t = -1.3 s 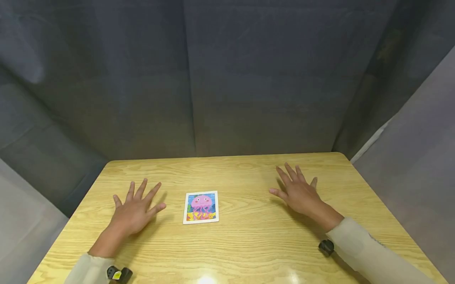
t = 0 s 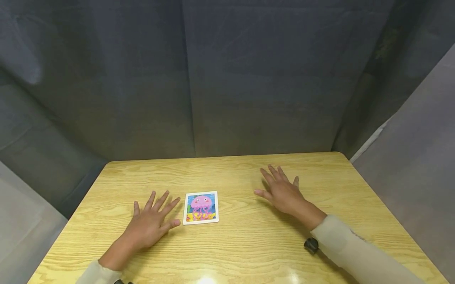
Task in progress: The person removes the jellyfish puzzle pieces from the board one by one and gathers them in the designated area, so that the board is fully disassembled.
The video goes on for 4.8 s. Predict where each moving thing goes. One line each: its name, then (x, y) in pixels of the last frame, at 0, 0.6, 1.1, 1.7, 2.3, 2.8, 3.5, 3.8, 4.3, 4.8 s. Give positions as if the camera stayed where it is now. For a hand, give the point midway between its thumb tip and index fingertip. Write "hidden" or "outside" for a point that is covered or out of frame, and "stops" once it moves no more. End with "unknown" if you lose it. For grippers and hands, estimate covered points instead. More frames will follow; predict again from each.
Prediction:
right hand: (264, 179) (251, 182) (239, 185) (225, 187) (211, 190) (205, 194) (203, 198) stops

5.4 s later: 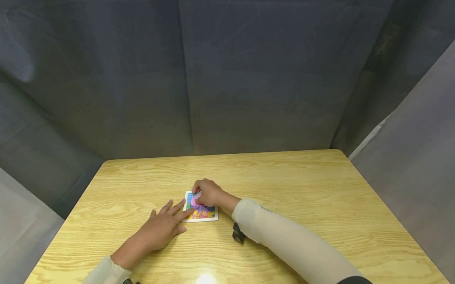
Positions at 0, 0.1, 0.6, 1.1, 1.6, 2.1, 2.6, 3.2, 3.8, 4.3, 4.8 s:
blue and pink corner puzzle piece: (192, 198) (192, 198) (192, 197) (192, 197) (191, 196) (191, 196) (192, 194) (194, 194) (200, 191) (206, 190) (213, 191)
right hand: (203, 198) (202, 197) (203, 196) (204, 196) (202, 193) (201, 192) (202, 191) (204, 190) (210, 187) (216, 186) (222, 186)

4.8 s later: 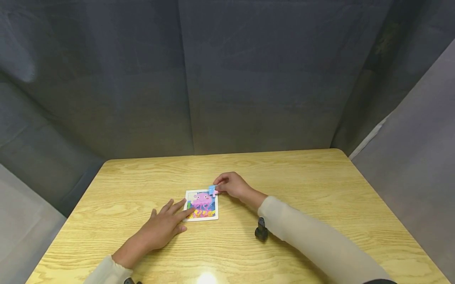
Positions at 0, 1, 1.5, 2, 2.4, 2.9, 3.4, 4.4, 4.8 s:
blue and pink corner puzzle piece: (213, 190) (225, 192) (225, 191) (224, 191) (224, 193) (224, 193) (224, 193) hidden hidden
right hand: (222, 185) (233, 188) (234, 187) (233, 188) (233, 188) (233, 187) (229, 186) (213, 193) (207, 195)

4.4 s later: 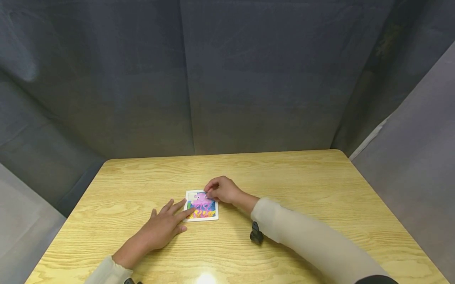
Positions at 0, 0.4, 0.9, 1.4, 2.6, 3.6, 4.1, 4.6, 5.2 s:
right hand: (213, 193) (207, 195) (204, 195) (204, 198) (205, 197) (205, 196) (206, 194) (207, 194) (210, 191)

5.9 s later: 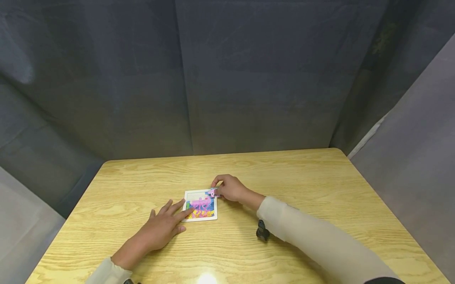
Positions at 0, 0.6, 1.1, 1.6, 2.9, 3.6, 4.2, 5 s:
pink puzzle piece with jellyfish eyes: (214, 192) (225, 191) (234, 191) (238, 191) (238, 191) hidden hidden (240, 191)
right hand: (221, 189) (231, 187) (240, 187) (244, 189) (243, 188) (233, 187) (220, 192) (214, 198)

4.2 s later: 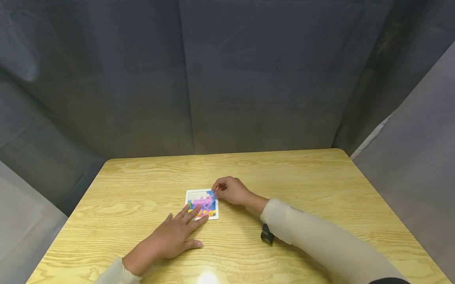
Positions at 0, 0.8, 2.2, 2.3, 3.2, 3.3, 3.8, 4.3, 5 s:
mostly blue corner puzzle piece: (210, 196) (210, 196) (211, 195) (211, 195) (210, 193) (211, 193) (211, 192) (214, 190) (226, 190)
right hand: (221, 192) (215, 198) (216, 199) (216, 199) (214, 194) (214, 193) (214, 192) (218, 190) (231, 188)

